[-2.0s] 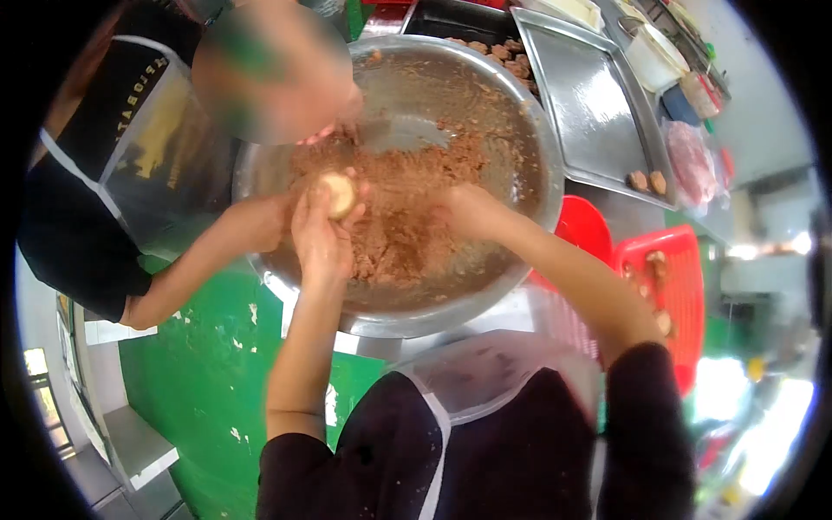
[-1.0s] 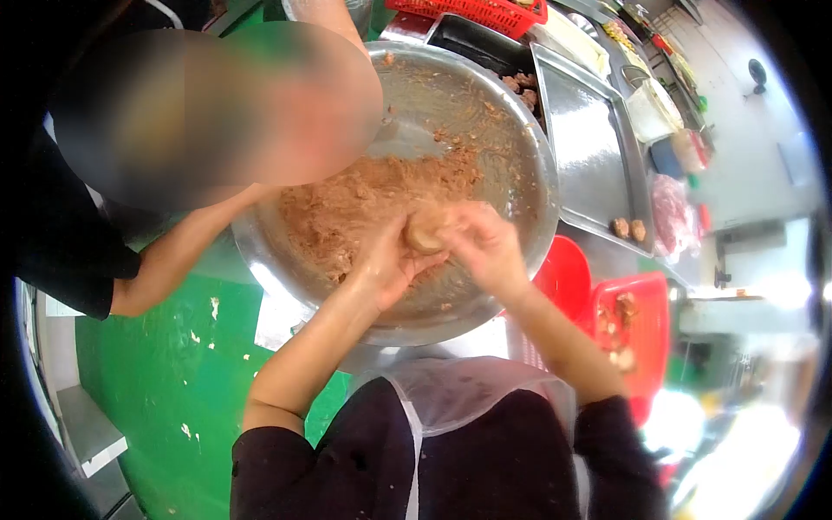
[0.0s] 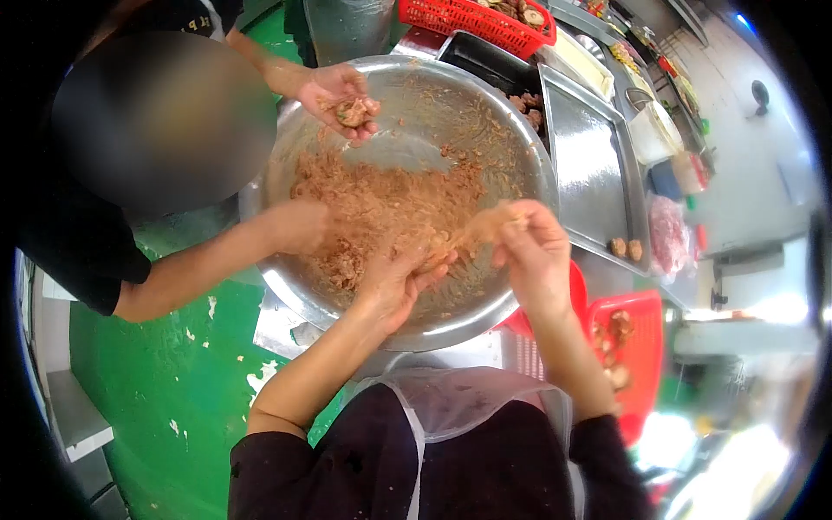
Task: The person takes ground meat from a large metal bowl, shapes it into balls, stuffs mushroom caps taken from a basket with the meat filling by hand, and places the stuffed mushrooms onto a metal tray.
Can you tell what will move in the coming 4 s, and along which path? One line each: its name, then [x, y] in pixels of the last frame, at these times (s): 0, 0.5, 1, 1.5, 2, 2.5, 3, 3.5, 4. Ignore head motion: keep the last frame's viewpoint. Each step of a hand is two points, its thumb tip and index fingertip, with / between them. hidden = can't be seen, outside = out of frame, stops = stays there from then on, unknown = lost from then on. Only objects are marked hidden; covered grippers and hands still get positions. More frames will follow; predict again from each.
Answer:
mushroom cap for stuffing: [424, 252] [411, 251] [439, 259] [442, 258] [437, 263] [468, 285] [499, 308] [532, 323] hidden
left hand: [422, 242]/[428, 231] [424, 248]/[424, 231] [426, 244]/[447, 239] [401, 238]/[435, 235] [413, 240]/[460, 245] [468, 267]/[490, 268] [488, 279]/[520, 284] [541, 295]/[551, 297] [600, 297]/[600, 312]
right hand: [502, 225]/[501, 208] [434, 257]/[424, 228] [458, 267]/[465, 253] [451, 258]/[459, 226] [440, 255]/[437, 228] [482, 264]/[469, 231] [510, 265]/[488, 249] [550, 293]/[537, 271] [607, 320]/[609, 294]

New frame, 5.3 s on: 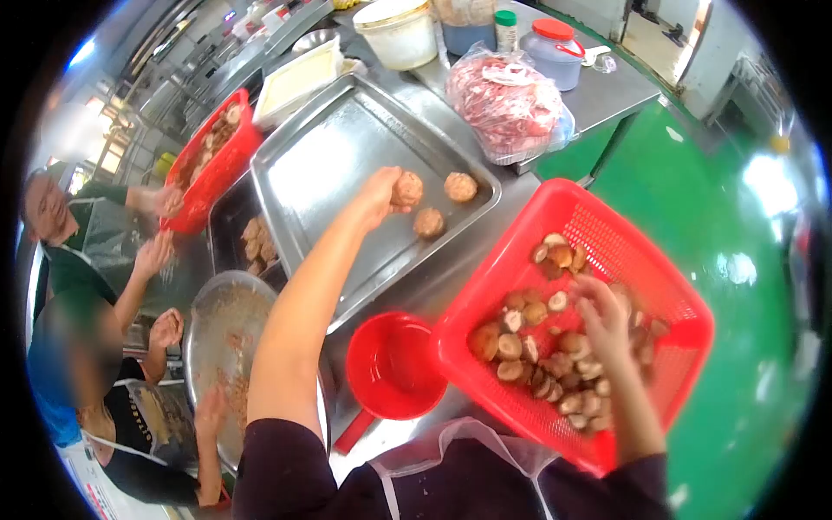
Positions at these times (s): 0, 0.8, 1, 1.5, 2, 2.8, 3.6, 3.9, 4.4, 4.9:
mushroom cap for stuffing: [407, 190] [438, 171] stops
mushroom cap for stuffing: hidden hidden hidden [546, 254] [362, 416] [248, 446] [258, 449] [252, 462] [249, 455] [243, 453]
left hand: [397, 167]/[410, 176] [437, 160]/[434, 155] [463, 245]/[472, 231] [497, 363]/[509, 350] [350, 417]/[357, 391] [242, 443]/[246, 434] [246, 443]/[254, 435] [241, 451]/[246, 439] [243, 451]/[250, 435] [234, 459]/[238, 438]
right hand: [582, 301]/[578, 279] [585, 276]/[590, 258] [547, 332]/[545, 324] [548, 253]/[556, 251] [370, 409]/[357, 395] [318, 373]/[323, 368] [263, 451]/[253, 443] [257, 465]/[243, 459] [253, 463]/[235, 460] [257, 461]/[248, 456]

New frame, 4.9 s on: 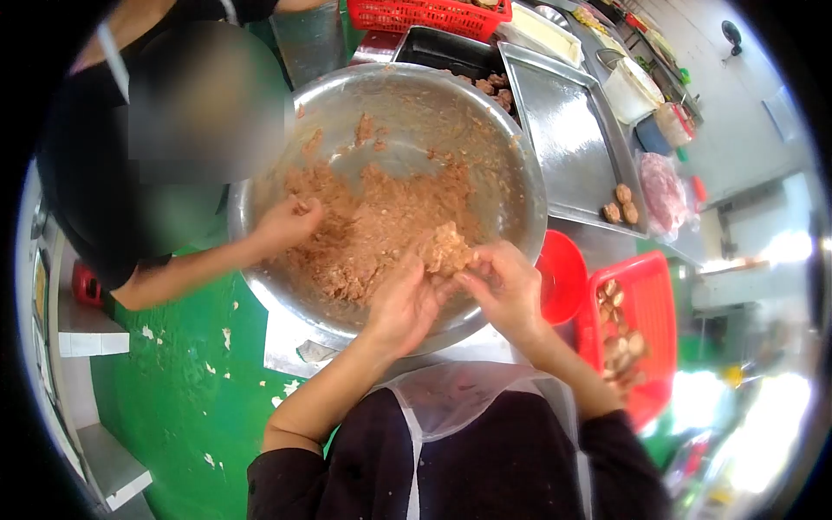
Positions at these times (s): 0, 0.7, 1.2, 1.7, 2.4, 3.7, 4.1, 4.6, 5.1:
mushroom cap for stuffing: [445, 252] [446, 263] [448, 275] [442, 273] [458, 280] hidden [471, 289] [538, 306] [590, 318]
left hand: [418, 251]/[440, 228] [446, 270]/[450, 242] [447, 273]/[464, 251] [409, 258]/[454, 249] [424, 261]/[450, 246] [409, 255]/[450, 255] [421, 259]/[466, 252] [473, 283]/[503, 283] [572, 272]/[588, 282]
right hand: [461, 275]/[473, 260] [458, 268]/[456, 236] [456, 273]/[450, 255] [450, 287]/[447, 249] [485, 257]/[469, 229] [439, 287]/[434, 266] [498, 256]/[485, 223] [481, 299]/[463, 274] [590, 299]/[574, 282]

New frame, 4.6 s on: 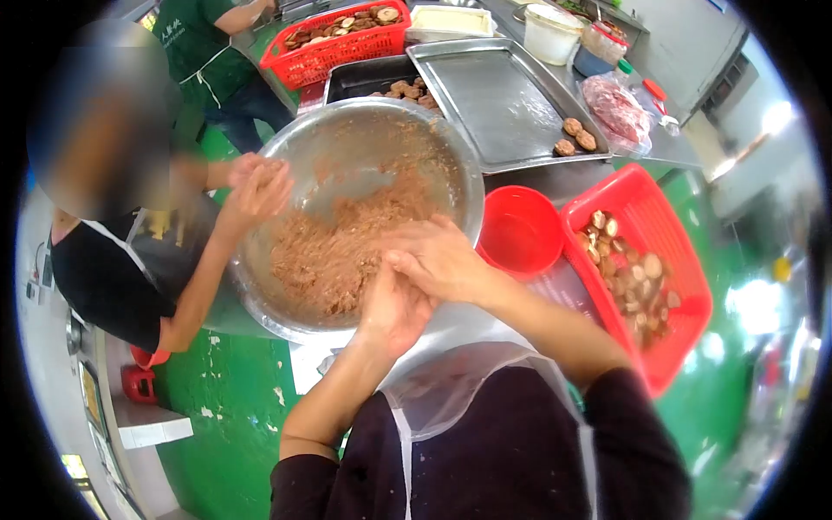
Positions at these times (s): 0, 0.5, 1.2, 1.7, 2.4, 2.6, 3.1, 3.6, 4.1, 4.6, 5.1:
mushroom cap for stuffing: [452, 245] [517, 239] [556, 123] [562, 132] [563, 145] stops
mushroom cap for stuffing: hidden hidden hidden hidden hidden hidden hidden hidden [326, 252] [357, 246] [370, 240]
left hand: [382, 245]/[428, 240] [475, 203]/[516, 210] [546, 108]/[552, 119] [566, 127]/[559, 133] [594, 124]/[591, 122] [632, 188]/[637, 186] [621, 238]/[624, 221] [384, 214]/[397, 211] [319, 247]/[322, 237] [329, 236]/[353, 229] [346, 229]/[367, 219]
right hand: [392, 255]/[384, 244] [510, 220]/[493, 213] [647, 238]/[643, 231] [654, 253]/[650, 248] [681, 288]/[679, 289] [660, 306]/[664, 299] [650, 272]/[655, 262] [464, 225]/[455, 210] [427, 248]/[427, 244] [373, 225]/[368, 219] [387, 249]/[378, 233]

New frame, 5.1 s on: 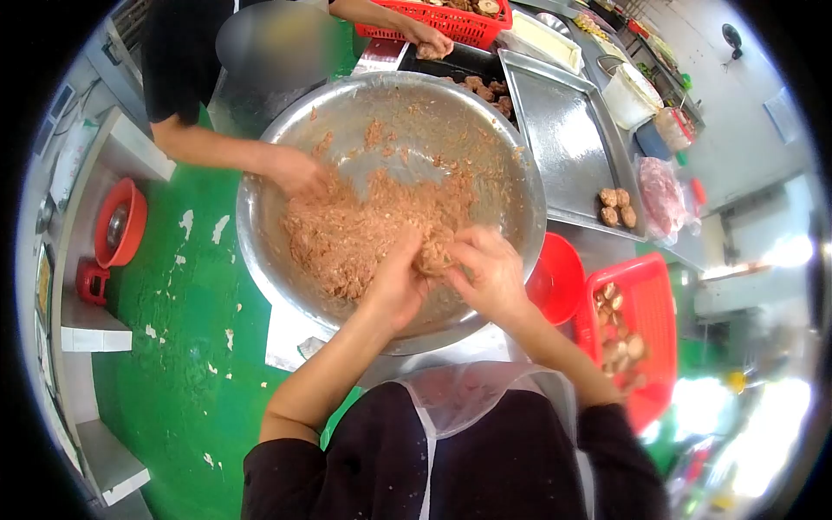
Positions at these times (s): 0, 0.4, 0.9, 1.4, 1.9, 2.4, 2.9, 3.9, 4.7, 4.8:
mushroom cap for stuffing: [434, 253] [397, 243] [414, 272] [421, 272] [424, 277] [428, 277] [432, 277] [460, 289] [485, 311] [486, 313]
left hand: [413, 231]/[435, 227] [400, 236]/[401, 214] [380, 223]/[430, 240] [386, 224]/[439, 239] [393, 238]/[443, 241] [423, 247]/[449, 245] [397, 242]/[443, 239] [422, 250]/[467, 250] [459, 247]/[493, 269] [457, 249]/[494, 275]
right hand: [450, 271]/[449, 251] [455, 247]/[452, 230] [405, 228]/[390, 228] [424, 278]/[416, 248] [428, 272]/[421, 245] [421, 258]/[416, 229] [431, 272]/[418, 235] [509, 251]/[487, 219] [515, 328]/[479, 275] [527, 326]/[489, 283]

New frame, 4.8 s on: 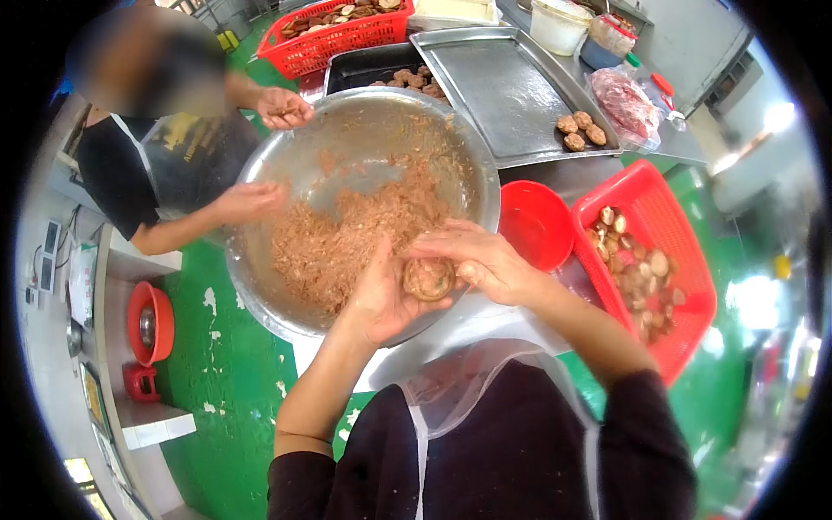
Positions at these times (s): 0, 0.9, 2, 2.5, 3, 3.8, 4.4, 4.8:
mushroom cap for stuffing: [428, 277] hidden [566, 144] [547, 148] [554, 145] stops
large pale mushroom cap: hidden hidden hidden hidden hidden hidden [545, 223] [311, 235]
left hand: [385, 229]/[438, 240] [470, 198]/[519, 214] [557, 120]/[568, 137] [552, 134]/[546, 138] [622, 167]/[625, 162] [623, 211]/[627, 209] [544, 211]/[550, 212] [302, 231]/[310, 221]
right hand: [461, 275]/[421, 248] [527, 292]/[506, 248] [647, 218]/[652, 192] [680, 278]/[680, 271] [628, 269]/[627, 265] [627, 258]/[628, 247] [570, 243]/[565, 226] [413, 254]/[410, 251]

